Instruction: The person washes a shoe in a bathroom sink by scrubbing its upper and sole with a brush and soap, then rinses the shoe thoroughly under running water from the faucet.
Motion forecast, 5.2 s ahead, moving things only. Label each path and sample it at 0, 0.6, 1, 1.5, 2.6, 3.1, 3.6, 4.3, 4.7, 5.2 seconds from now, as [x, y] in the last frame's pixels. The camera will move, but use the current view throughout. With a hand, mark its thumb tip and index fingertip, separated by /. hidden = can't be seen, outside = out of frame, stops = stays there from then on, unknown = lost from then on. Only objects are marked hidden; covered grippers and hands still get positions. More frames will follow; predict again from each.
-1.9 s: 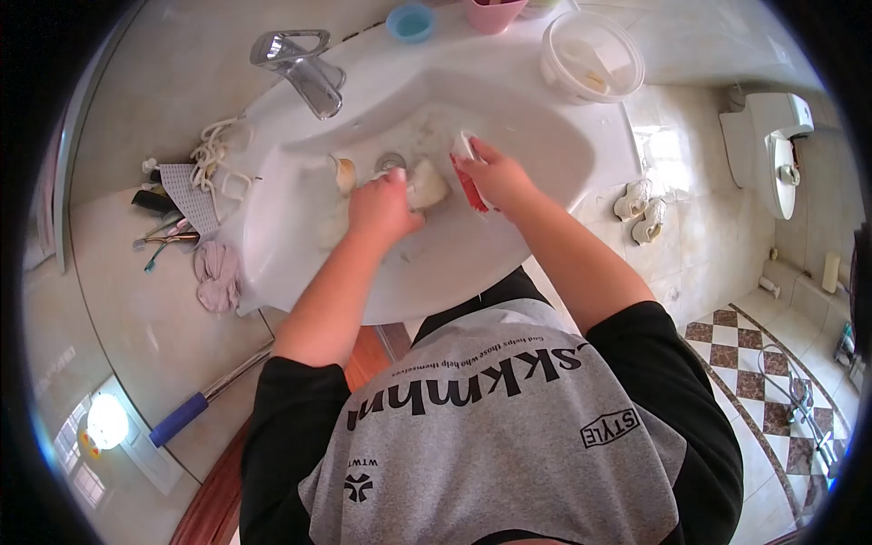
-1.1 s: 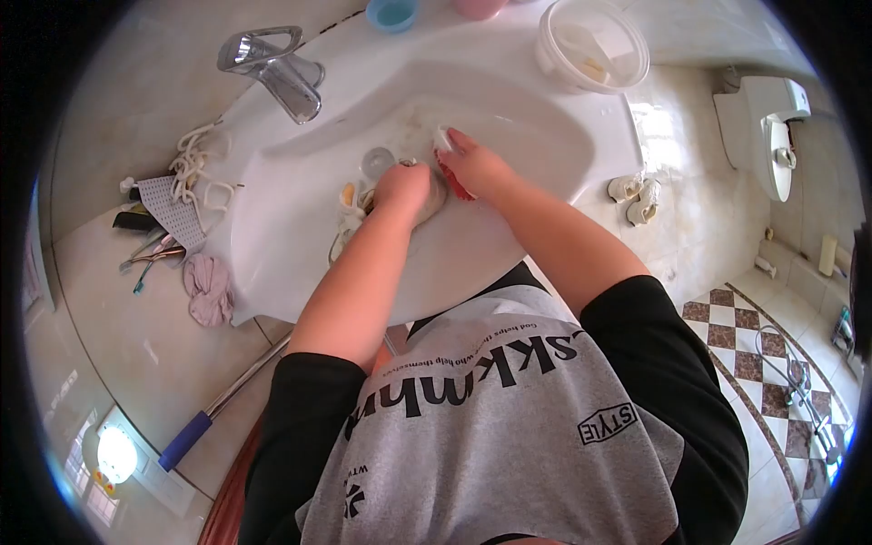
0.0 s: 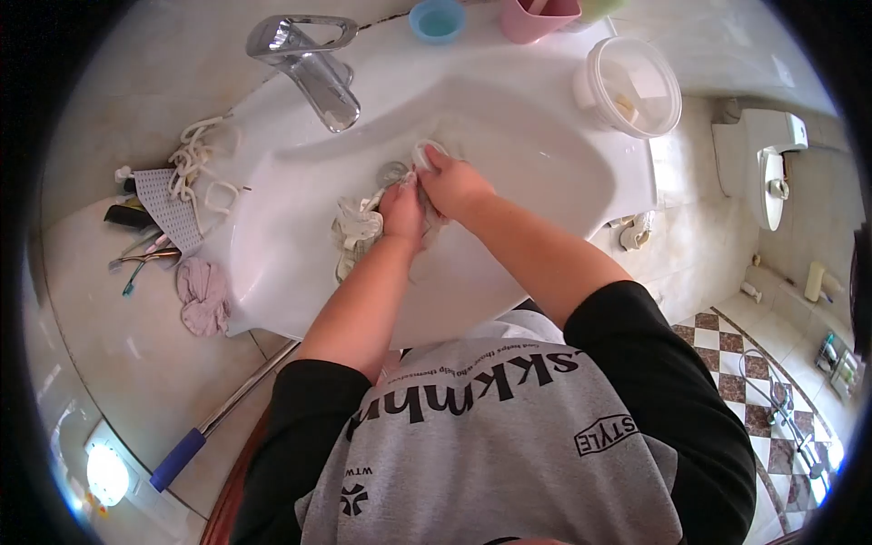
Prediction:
white sneaker with green star: [379, 219] [382, 221] [377, 223] [378, 218] [388, 215] [385, 219] [376, 199] [388, 202] stops
red and white scrub brush: [433, 169] [458, 212] [444, 209] [425, 165] [453, 207] [475, 225] [454, 207] [443, 240] [409, 241] [441, 248]
left hand: [411, 171]/[418, 174] [405, 173]/[414, 175] [403, 176]/[412, 178] [400, 171]/[415, 174] [390, 171]/[403, 173] [370, 204]/[379, 190] [421, 262]/[409, 245] [373, 185]/[389, 184] [361, 194]/[382, 186] [369, 189]/[388, 187]
right hand: [427, 177]/[436, 157] [446, 216]/[457, 192] [435, 225]/[445, 194] [414, 166]/[422, 143] [441, 205]/[450, 182] [474, 230]/[478, 181] [448, 211]/[454, 174] [435, 250]/[436, 212] [406, 248]/[403, 209] [447, 267]/[437, 230]

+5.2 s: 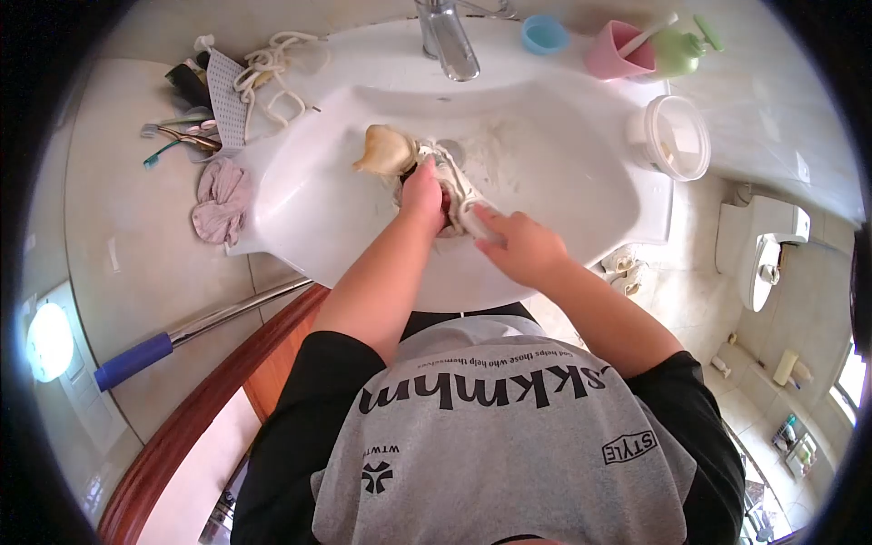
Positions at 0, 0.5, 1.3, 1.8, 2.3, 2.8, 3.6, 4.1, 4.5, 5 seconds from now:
white sneaker with green star: [439, 173] [464, 186] [474, 197] [471, 200] [465, 183] [467, 179] [478, 209] stops
red and white scrub brush: [482, 225] [550, 204] [495, 143] [492, 159] [473, 208] [483, 213] [532, 206] [519, 165] [466, 158] [472, 127]
chrome faucet lever: [456, 4] [456, 4] [456, 4] [456, 4] [456, 4] [456, 4] outside stops
left hand: [427, 156]/[441, 162] [459, 198]/[444, 194] [465, 158]/[486, 160] [462, 159]/[485, 165] [459, 157]/[480, 166] [463, 153]/[476, 164] [466, 2]/[482, 11] [486, 106]/[488, 113] [449, 102]/[447, 103] [458, 104]/[478, 115]
right hand: [485, 243]/[482, 209] [551, 197]/[559, 174] [486, 148]/[506, 136] [484, 158]/[504, 149] [469, 217]/[490, 198] [474, 214]/[492, 195] [530, 199]/[544, 183] [519, 163]/[531, 149] [458, 129]/[449, 124] [472, 99]/[468, 100]

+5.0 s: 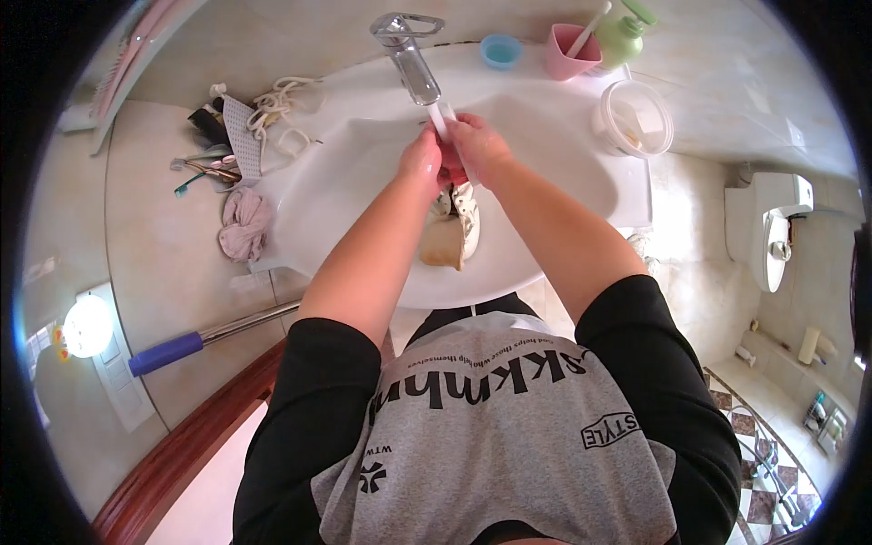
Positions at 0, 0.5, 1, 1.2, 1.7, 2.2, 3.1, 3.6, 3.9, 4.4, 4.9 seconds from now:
white sneaker with green star: [454, 214] [454, 214] [454, 214] [454, 214] [454, 214] [454, 214] [438, 195] [462, 188] [493, 178] [536, 175] [537, 175]
red and white scrub brush: [452, 142] [461, 133] [457, 148] [488, 146] [484, 113] [464, 77] stops
left hand: [434, 123]/[454, 130] [439, 108]/[450, 119] [433, 132]/[447, 135] [446, 128]/[460, 128] [446, 111]/[453, 123] [451, 107]/[458, 106] [435, 167]/[418, 172] [436, 170]/[439, 171] [443, 156]/[458, 161] [436, 173]/[437, 164] [439, 170]/[439, 165]
right hand: [445, 117]/[446, 118] [454, 125]/[455, 120] [450, 127]/[450, 128] [481, 138]/[489, 127] [487, 120]/[497, 110] [459, 108]/[485, 88] [441, 172]/[446, 164] [466, 177]/[469, 167] [498, 181]/[498, 154] [539, 191]/[548, 154] [544, 192]/[553, 157]

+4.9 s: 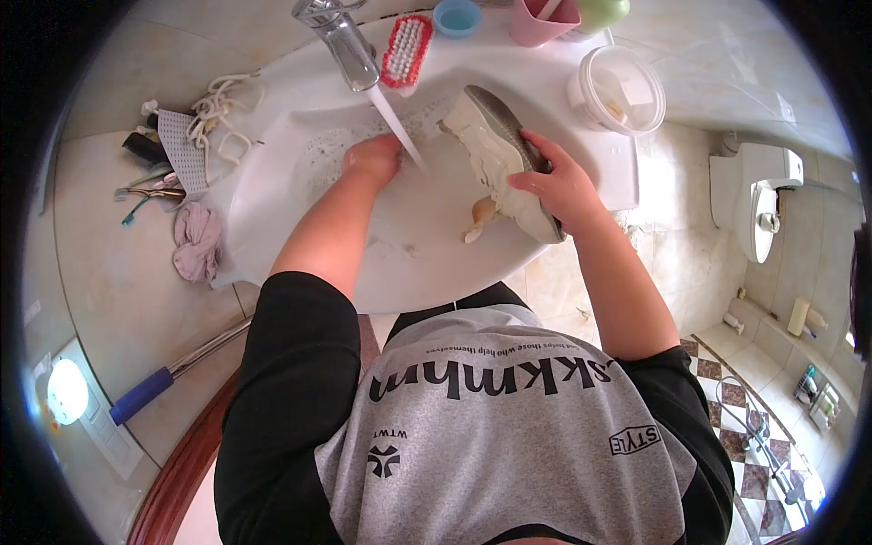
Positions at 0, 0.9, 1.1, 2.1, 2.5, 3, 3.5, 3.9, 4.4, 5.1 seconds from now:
white sneaker with green star: [501, 163] [502, 166] [503, 168] [453, 157] [453, 150] [440, 152] [405, 143] [418, 144] [455, 144] [434, 158]
left hand: [395, 157]/[396, 150] [391, 170]/[390, 153] [386, 165]/[389, 152] [404, 117]/[409, 113] [425, 108]/[425, 115] [417, 129]/[404, 121] [374, 167]/[369, 125] [381, 155]/[380, 125] [425, 122]/[420, 113] [437, 170]/[421, 129]
right hand: [513, 179]/[523, 136] [513, 184]/[522, 141] [514, 186]/[524, 143] [441, 163]/[489, 146] [434, 157]/[487, 142] [426, 148]/[469, 141] [409, 114]/[410, 136] [424, 123]/[420, 137] [463, 139]/[468, 145] [435, 163]/[434, 158]

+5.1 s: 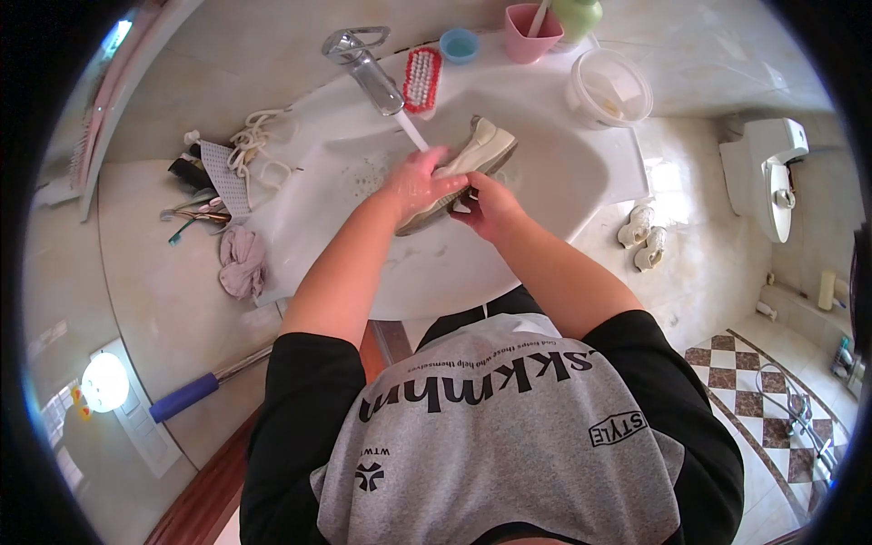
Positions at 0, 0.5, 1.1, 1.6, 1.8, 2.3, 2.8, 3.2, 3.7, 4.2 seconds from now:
white sneaker with green star: [458, 172] [417, 203] [403, 206] [441, 177] [458, 170] [463, 163] [413, 186] [406, 193] [435, 157] [439, 188]
chrome faucet lever: [356, 38] [356, 38] [356, 38] [356, 38] [356, 38] [356, 38] [356, 38] [365, 43] [368, 56] [368, 56]
left hand: [462, 182]/[444, 148] [413, 207]/[413, 182] [412, 202]/[400, 180] [427, 163]/[432, 160] [451, 150]/[460, 154] [466, 142]/[468, 155] [415, 175]/[414, 173] [404, 207]/[395, 178] [428, 212]/[381, 158] [426, 235]/[396, 180]
right hand: [459, 177]/[458, 173] [459, 157]/[446, 173] [427, 144]/[425, 158] [474, 134]/[484, 142] [493, 131]/[506, 139] [498, 128]/[515, 139] [450, 126]/[465, 74] [424, 105]/[414, 50] [426, 180]/[399, 191] [453, 143]/[414, 142]

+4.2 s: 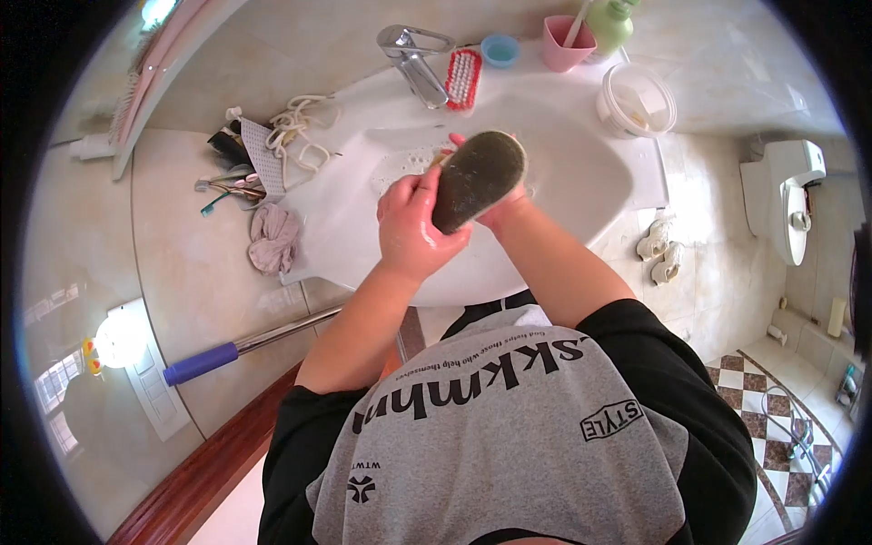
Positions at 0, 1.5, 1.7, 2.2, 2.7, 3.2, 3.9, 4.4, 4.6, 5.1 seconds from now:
white sneaker with green star: [477, 181] [313, 203] [305, 200] [314, 199] [311, 207] [308, 204] [296, 204] [295, 209] [294, 211] [303, 203]
chrome faucet lever: [416, 38] [416, 38] [416, 38] [416, 38] [416, 38] [416, 38] [437, 42] [442, 35] [442, 35] [430, 40]
left hand: [462, 223]/[439, 169] [326, 235]/[289, 209] [319, 235]/[282, 208] [327, 233]/[287, 205] [323, 241]/[282, 213] [319, 240]/[278, 211] [309, 241]/[270, 214] [307, 242]/[269, 217] [308, 245]/[268, 220] [317, 237]/[283, 211]
right hand: [491, 141]/[455, 137] [403, 282]/[385, 267] [473, 249]/[458, 222] [434, 212]/[445, 176] [452, 205]/[450, 177] [450, 202]/[448, 173] [445, 51]/[454, 58] [446, 98]/[436, 108] [444, 89]/[429, 97] [456, 27]/[448, 47]

